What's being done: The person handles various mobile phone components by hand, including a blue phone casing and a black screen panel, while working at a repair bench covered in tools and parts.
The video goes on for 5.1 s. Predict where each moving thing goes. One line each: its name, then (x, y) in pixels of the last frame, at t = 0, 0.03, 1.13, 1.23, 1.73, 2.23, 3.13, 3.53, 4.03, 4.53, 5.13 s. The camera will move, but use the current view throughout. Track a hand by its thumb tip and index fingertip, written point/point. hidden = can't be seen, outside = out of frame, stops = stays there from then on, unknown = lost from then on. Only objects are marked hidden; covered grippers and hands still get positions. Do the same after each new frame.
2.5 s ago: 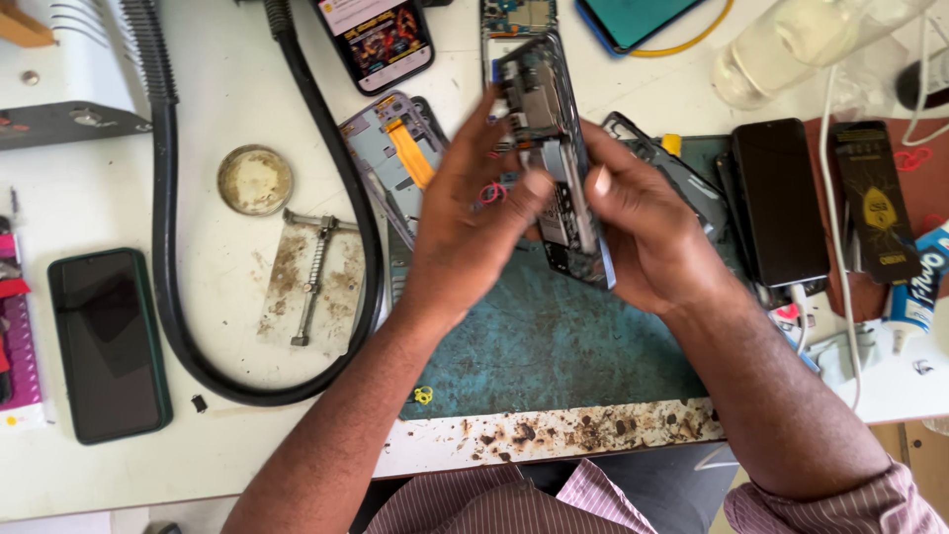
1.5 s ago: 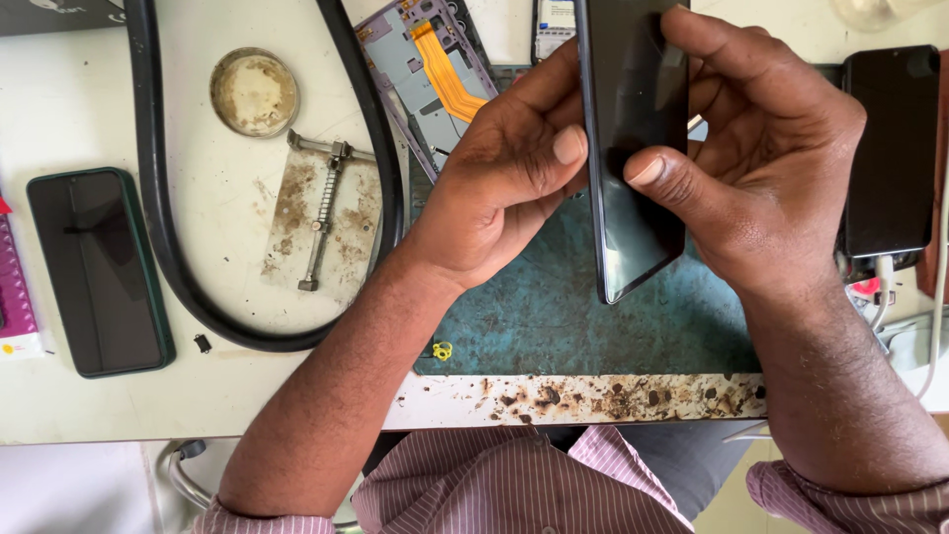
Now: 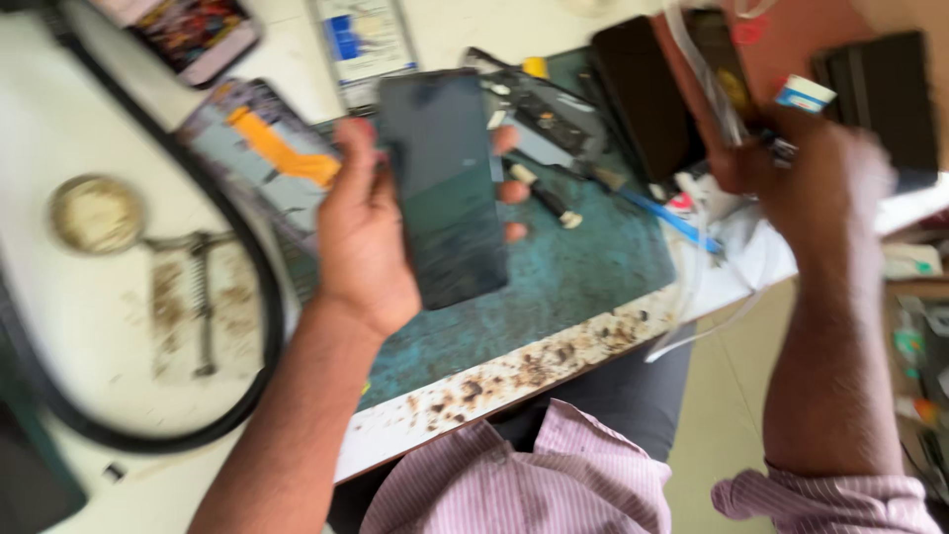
smartphone with black screen: (443, 187) (444, 189) (432, 185) (434, 176) (467, 187) (468, 190) (446, 231) (443, 231) (447, 233) (454, 229) (456, 230)
thin black plastic sheet with yellow logo: (722, 77) (720, 76) outside outside outside outside outside (515, 14) outside outside outside
left hand: (331, 123)/(471, 108) (330, 124)/(472, 109) (336, 126)/(473, 127) (330, 118)/(472, 116) (413, 115)/(484, 108) (421, 117)/(498, 119) (399, 137)/(484, 160) (403, 140)/(481, 170) (411, 144)/(484, 179) (414, 143)/(489, 191) (428, 134)/(493, 165)
right hand: (763, 147)/(778, 114) (781, 139)/(782, 117) (519, 71)/(532, 47) (524, 82)/(542, 54) (527, 115)/(542, 73) (523, 111)/(535, 55) (479, 127)/(487, 100) (473, 139)/(477, 120) (476, 138)/(471, 114) (477, 139)/(476, 103) (478, 152)/(482, 119)

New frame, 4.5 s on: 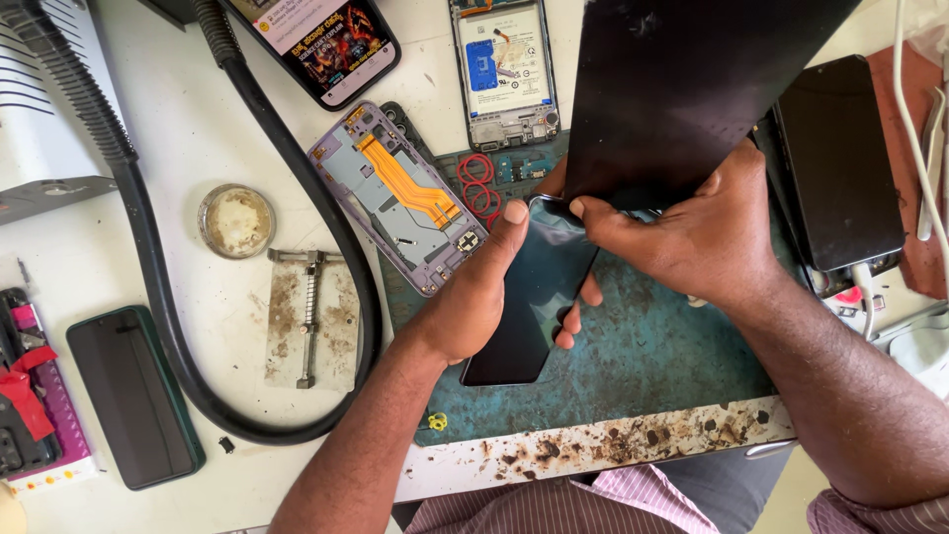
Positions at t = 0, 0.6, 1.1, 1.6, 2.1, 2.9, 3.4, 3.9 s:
smartphone with black screen: (537, 291) (538, 296) (547, 306) (539, 297) (541, 309) (587, 271) (579, 294) (585, 321)
thin black plastic sheet with yellow logo: (690, 86) (675, 99) (712, 107) (659, 109) (645, 116) (718, 133) (734, 151) (762, 182)
left hand: (510, 201)/(588, 247) (525, 201)/(599, 219) (531, 219)/(573, 165) (521, 219)/(570, 178) (531, 226)/(582, 191) (627, 321)/(580, 200) (638, 338)/(560, 242) (652, 358)/(548, 287)
right hand: (583, 201)/(589, 163) (581, 212)/(594, 178) (585, 220)/(593, 184) (604, 213)/(651, 217) (600, 228)/(618, 204) (618, 200)/(637, 170) (618, 251)/(636, 214) (678, 269)/(659, 256)

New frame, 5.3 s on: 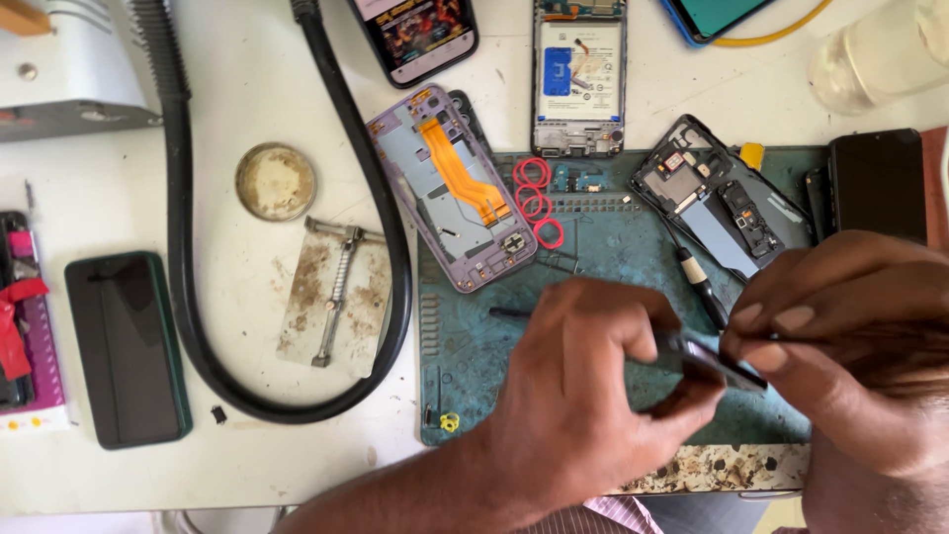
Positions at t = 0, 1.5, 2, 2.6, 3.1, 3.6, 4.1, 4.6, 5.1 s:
smartphone with black screen: (667, 350) (655, 311) (652, 295) (666, 292) (678, 274) (681, 285) (660, 303) (578, 291) (617, 271)
thin black plastic sheet with yellow logo: (875, 338) (878, 298) (935, 411) outside (933, 258) outside (911, 155) (886, 186) (885, 183)
left hand: (715, 375)/(638, 343) (644, 312)/(608, 299) (619, 284)/(616, 285) (640, 281)/(630, 287) (614, 283)/(615, 223) (655, 358)/(598, 228) (661, 388)/(581, 223) (583, 374)/(557, 165) (505, 209)/(630, 158)
right hand: (745, 349)/(798, 355) (783, 290)/(817, 266) (854, 320)/(844, 304) (875, 330)/(868, 313) (818, 235)/(822, 210) (897, 192)/(924, 177) (865, 176)/(881, 166) (823, 209)/(840, 190) (742, 210)/(758, 206)

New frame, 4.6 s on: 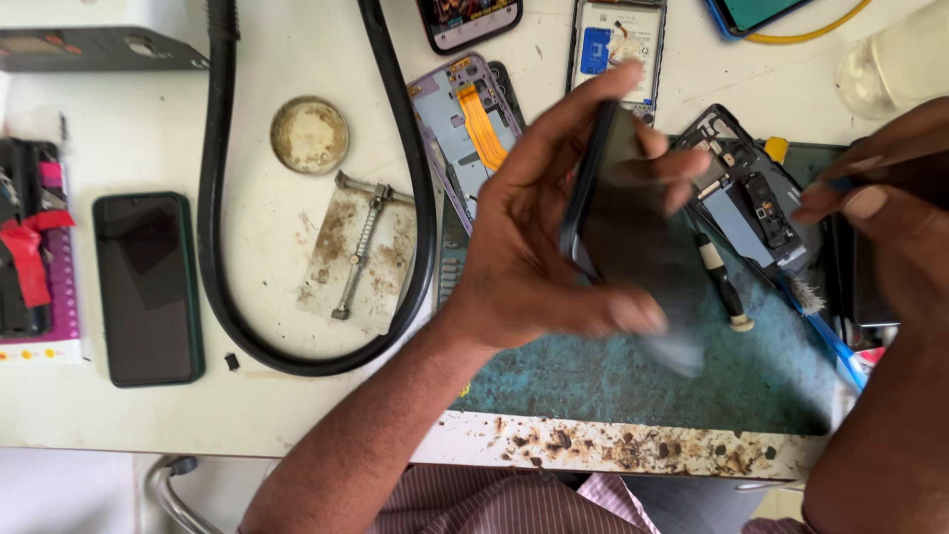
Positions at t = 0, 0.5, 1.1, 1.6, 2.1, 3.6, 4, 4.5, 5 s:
smartphone with black screen: (635, 230) (658, 232) (665, 225) (657, 239) (642, 285) (636, 304) (648, 307) (635, 294) (627, 304)
thin black plastic sheet with yellow logo: (912, 175) (922, 154) (922, 130) outside outside outside outside (849, 283) (856, 342)
left hand: (639, 303)/(619, 115) (562, 159)/(675, 130) (588, 180)/(673, 142) (591, 188)/(677, 148) (577, 236)/(670, 180) (561, 276)/(673, 225) (586, 288)/(693, 226) (572, 241)/(675, 218) (564, 260)/(661, 239)
right hand: (851, 195)/(866, 179) (785, 177)/(798, 176) (768, 166)/(769, 179) (745, 169)/(750, 173) (713, 196)/(721, 207) (708, 249)/(730, 238) (722, 251)/(743, 237) (718, 249)/(739, 226) (706, 275)/(720, 253)

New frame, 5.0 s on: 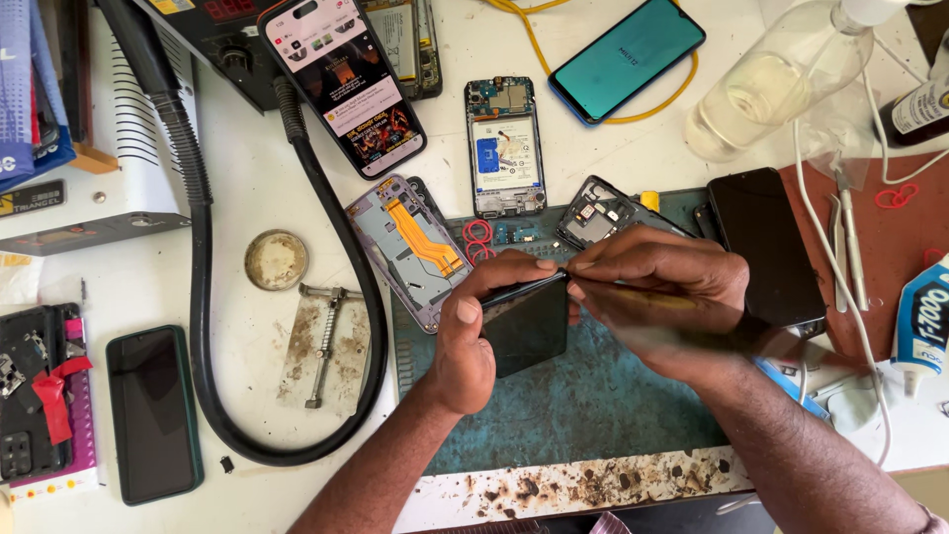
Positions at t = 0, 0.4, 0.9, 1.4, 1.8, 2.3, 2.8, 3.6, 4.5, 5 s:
smartphone with black screen: (523, 326) (526, 332) (525, 307) (523, 283) (539, 265) (537, 257) (536, 306) (536, 267) (546, 279) (549, 280)
thin black plastic sheet with yellow logo: (690, 319) (692, 339) (745, 211) (706, 342) (717, 286) (716, 336) (732, 170) (694, 265) (697, 175) (693, 180)
left hand: (462, 300)/(544, 276) (468, 311)/(549, 288) (510, 293)/(491, 250) (563, 283)/(541, 283) (565, 285)/(560, 263) (565, 290)/(567, 259) (564, 291)/(536, 245) (561, 276)/(523, 199) (565, 284)/(540, 214) (572, 288)/(550, 225)
right hand: (581, 295)/(581, 276) (589, 320)/(584, 279) (579, 288)/(583, 266) (581, 295)/(587, 271) (590, 284)/(591, 268) (580, 286)/(592, 265) (598, 267)/(594, 254) (593, 248)/(595, 230) (573, 240)/(582, 231) (573, 246)/(579, 237)

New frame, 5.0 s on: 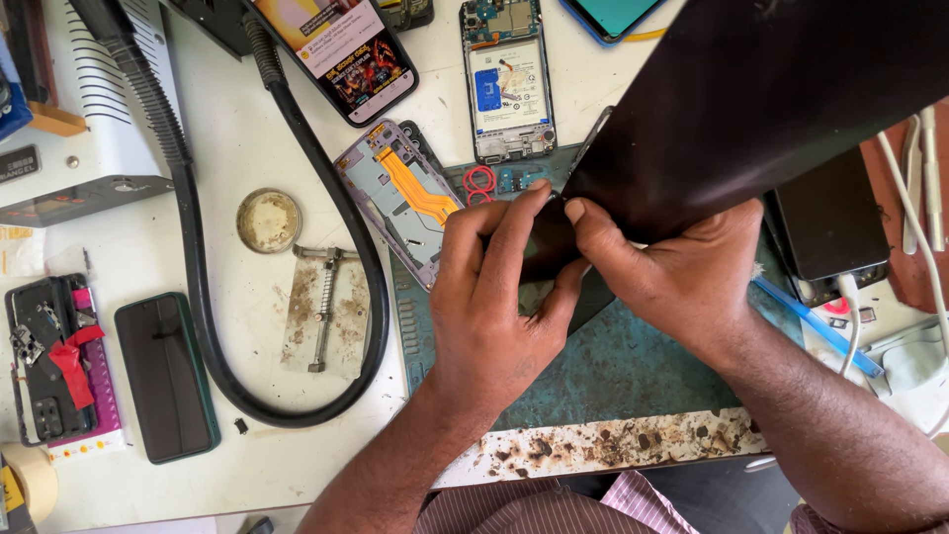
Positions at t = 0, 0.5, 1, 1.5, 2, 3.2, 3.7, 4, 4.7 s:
smartphone with black screen: (549, 252) (552, 270) (546, 277) (547, 263) (536, 274) (609, 297) (631, 327) (618, 309) (609, 300)
thin black plastic sheet with yellow logo: (749, 111) (664, 122) (583, 149) (566, 179) (569, 178) (755, 219) (723, 229) (730, 224) (714, 225)
left hand: (581, 257)/(545, 187) (568, 262)/(530, 184) (541, 243)/(505, 182) (529, 232)/(498, 179) (523, 242)/(496, 192) (594, 352)/(613, 222) (607, 373)/(637, 279) (613, 371)/(661, 320) (634, 340)/(659, 302)
right hand: (581, 206)/(590, 195) (582, 232)/(593, 224) (588, 256)/(614, 257) (600, 271)/(620, 263) (609, 291)/(618, 282) (705, 341)/(709, 326) (715, 347)/(718, 335) (711, 345)/(709, 334) (700, 338)/(701, 325)

